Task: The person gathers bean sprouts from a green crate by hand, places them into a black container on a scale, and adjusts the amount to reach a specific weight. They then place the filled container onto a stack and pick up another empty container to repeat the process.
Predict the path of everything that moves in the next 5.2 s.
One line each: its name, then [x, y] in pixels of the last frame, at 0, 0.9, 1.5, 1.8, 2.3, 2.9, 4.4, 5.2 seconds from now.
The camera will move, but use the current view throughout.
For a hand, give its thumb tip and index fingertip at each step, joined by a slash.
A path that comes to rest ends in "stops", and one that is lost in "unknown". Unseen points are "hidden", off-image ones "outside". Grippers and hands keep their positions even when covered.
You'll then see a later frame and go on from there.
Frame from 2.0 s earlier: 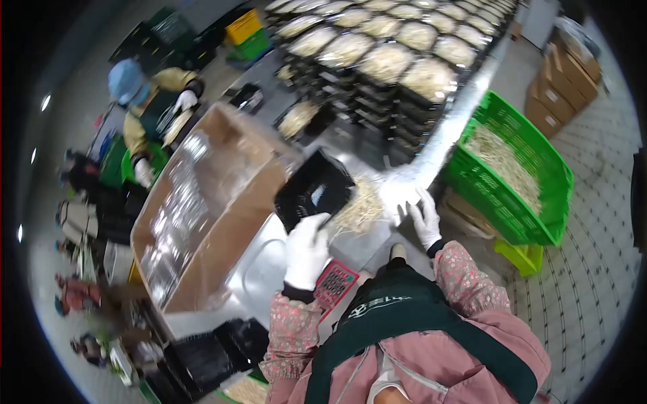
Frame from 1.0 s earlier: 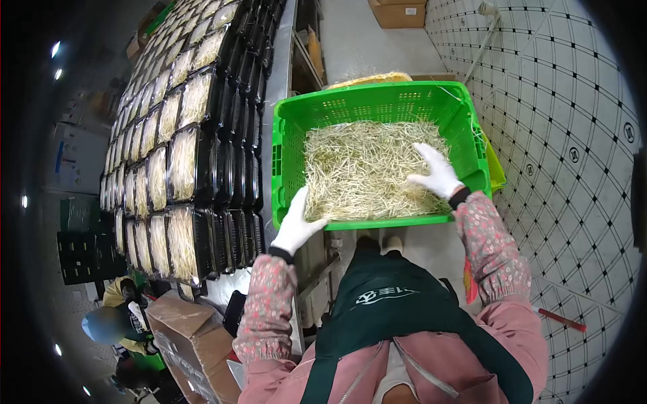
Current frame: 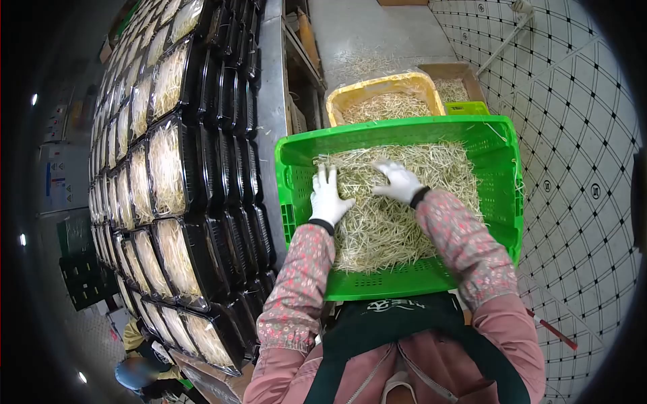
left hand: [352, 201]/[334, 167] [336, 161]/[320, 151] [367, 233]/[368, 213] [384, 262]/[391, 251] [367, 256]/[372, 231] [348, 243]/[326, 226] [430, 251]/[434, 217] [444, 256]/[436, 240]
right hand: [376, 195]/[373, 164] [390, 153]/[395, 144] [430, 197]/[431, 180] [441, 259]/[428, 232] [440, 237]/[432, 217] [391, 222]/[404, 194] [456, 229]/[449, 210] [471, 242]/[459, 230]

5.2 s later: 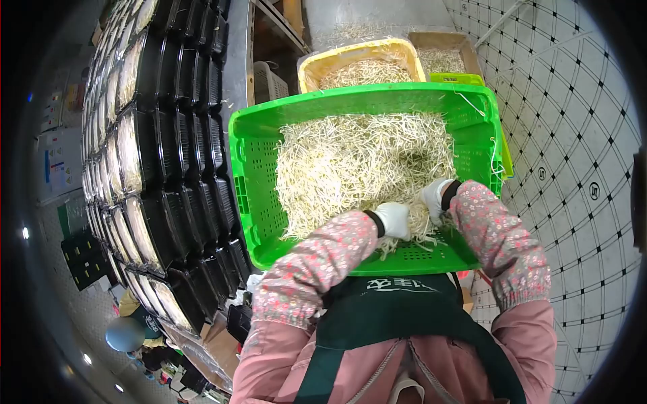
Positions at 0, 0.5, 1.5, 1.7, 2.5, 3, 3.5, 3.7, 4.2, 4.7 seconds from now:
left hand: [405, 238]/[399, 219] [333, 138]/[330, 120] [294, 179]/[276, 181] [306, 167]/[288, 169] [300, 198]/[295, 184] [300, 194]/[303, 186] [301, 214]/[310, 203] [293, 214]/[284, 201] [323, 236]/[308, 193] [321, 223]/[312, 193]
right hand: [438, 225]/[428, 210] [415, 146]/[425, 121] [351, 144]/[361, 118] [312, 163]/[319, 137] [388, 179]/[392, 158] [358, 178]/[359, 166] [299, 194]/[305, 161] [326, 147]/[337, 121] [338, 230]/[336, 180] [347, 203]/[340, 172]

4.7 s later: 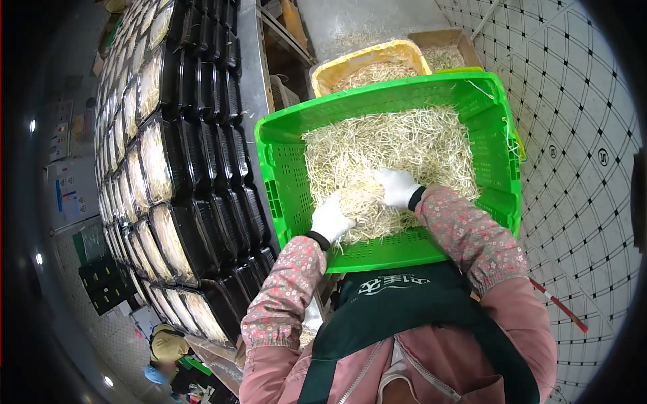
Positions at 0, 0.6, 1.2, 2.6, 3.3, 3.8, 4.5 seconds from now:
black plastic tray: [268, 334] [268, 334] [268, 334] [274, 338] [294, 388] stops
handful of bean sprouts: [361, 199] [359, 197] [347, 219] [306, 302] outside [287, 396] [290, 396]
left hand: [354, 220]/[342, 192] [349, 227]/[333, 194] [336, 212]/[345, 207] [271, 358]/[269, 360] [297, 401]/[292, 395] [296, 400]/[283, 402] [295, 399]/[285, 399]
right hand: [378, 198]/[368, 169] [369, 176]/[379, 138] [354, 237]/[346, 186] [339, 298]/[302, 274] [296, 402]/[286, 403] [303, 397]/[290, 395] [281, 387]/[279, 383]

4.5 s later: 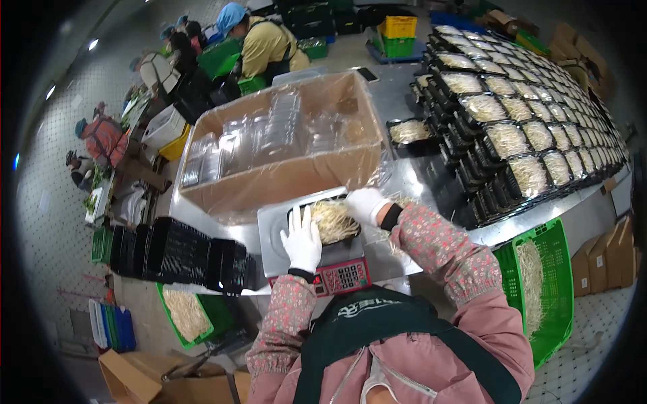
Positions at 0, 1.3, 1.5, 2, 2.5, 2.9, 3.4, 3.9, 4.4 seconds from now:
left hand: [315, 226]/[307, 207] [334, 226]/[324, 204] [334, 226]/[323, 204] [267, 229]/[259, 209] [319, 228]/[314, 209] [315, 221]/[309, 202] [332, 223]/[326, 206] [275, 225]/[271, 211] [242, 224]/[245, 207]
right hand: [351, 209]/[355, 206] [353, 218]/[346, 192] [349, 206]/[348, 202] [415, 209]/[414, 194] [343, 216]/[343, 212] [377, 196]/[375, 184] [320, 228]/[325, 199] [345, 149]/[350, 147] [340, 146]/[335, 126]

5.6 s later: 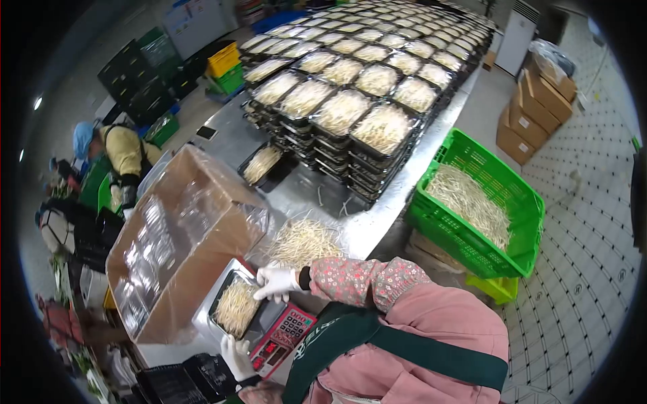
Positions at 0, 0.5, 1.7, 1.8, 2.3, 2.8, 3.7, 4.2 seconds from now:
black plastic tray: [237, 306] [239, 309] [257, 158] stops
black plastic tray: [210, 376] [210, 376] [210, 376] [210, 376] [208, 372] [165, 361] [304, 245] [304, 245]
handful of bean sprouts: [237, 306] [238, 309] [254, 156] stops
clear plastic lid: [236, 304] [237, 306] [254, 155] stops
left hand: [233, 337]/[228, 332] [233, 343]/[227, 342] [234, 345]/[224, 340] [218, 361]/[200, 361] [216, 376]/[214, 376] [182, 366]/[181, 369] [405, 243]/[406, 230] [453, 211]/[456, 186]
right hand: [254, 293]/[262, 283] [272, 304]/[276, 293] [278, 170]/[281, 173] [293, 184]/[293, 184] [281, 230]/[279, 227] [241, 300]/[228, 278] [453, 281]/[453, 269] [512, 235]/[513, 228]

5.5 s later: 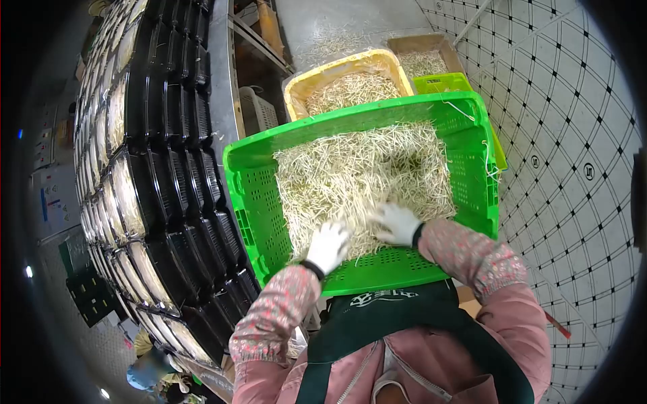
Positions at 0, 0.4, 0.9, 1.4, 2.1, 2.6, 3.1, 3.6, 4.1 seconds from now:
left hand: [348, 242]/[350, 225] [356, 179]/[342, 154] [368, 200]/[366, 188] [381, 234]/[384, 221] [357, 238]/[354, 218] [320, 252]/[307, 233] [319, 275]/[317, 263] stops
right hand: [378, 230]/[371, 211] [370, 154]/[370, 134] [380, 183]/[375, 171] [404, 223]/[395, 209] [413, 214]/[416, 188] [408, 207]/[424, 186] [402, 256]/[393, 233] [391, 192]/[396, 190] [383, 143]/[382, 145]

